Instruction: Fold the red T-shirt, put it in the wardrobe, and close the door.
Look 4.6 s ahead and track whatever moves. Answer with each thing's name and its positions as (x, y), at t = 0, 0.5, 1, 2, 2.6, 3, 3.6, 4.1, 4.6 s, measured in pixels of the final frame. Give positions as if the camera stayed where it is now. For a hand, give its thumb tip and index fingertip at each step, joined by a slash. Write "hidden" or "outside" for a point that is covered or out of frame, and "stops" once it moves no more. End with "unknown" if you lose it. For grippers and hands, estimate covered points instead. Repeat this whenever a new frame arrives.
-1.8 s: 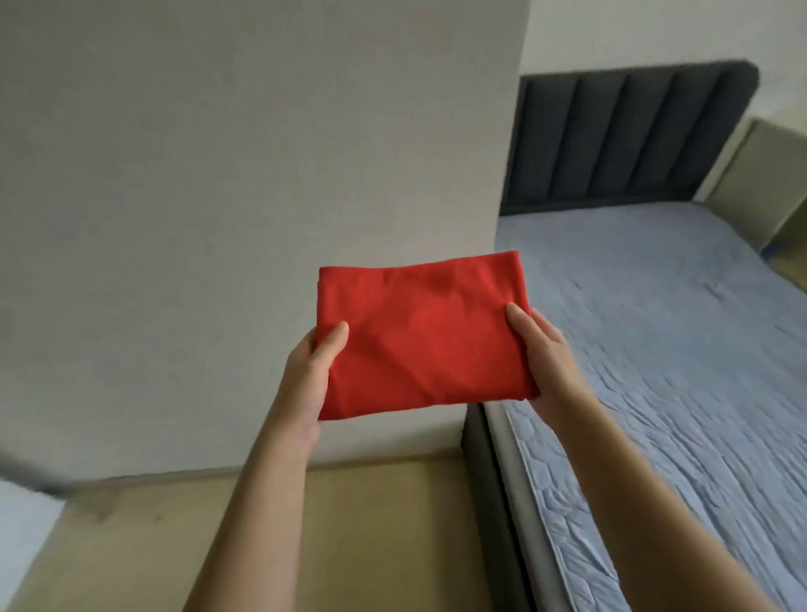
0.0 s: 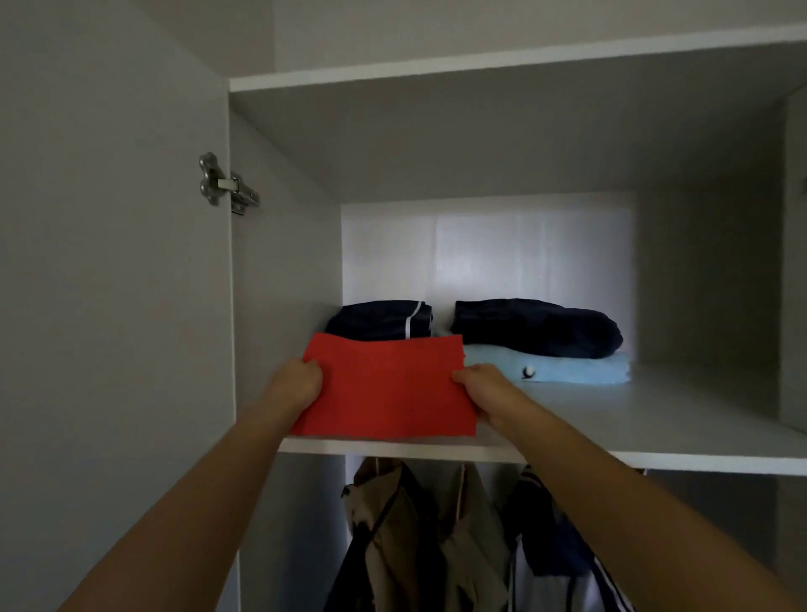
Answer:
folded red T-shirt: (385, 386) (376, 395) (372, 391) (328, 416) (328, 416) (328, 416) hidden hidden hidden
white wardrobe door with black knob: (113, 315) (113, 315) (113, 315) (113, 315) (46, 440) (180, 490) (649, 455) (649, 455) (340, 384)
left hand: (308, 361)/(311, 375) (318, 373)/(307, 366) (352, 369)/(347, 362) outside outside outside/(127, 465) unknown
right hand: (452, 372)/(445, 381) (425, 381)/(430, 382) (369, 380)/(384, 369) outside/(199, 535) outside outside unknown

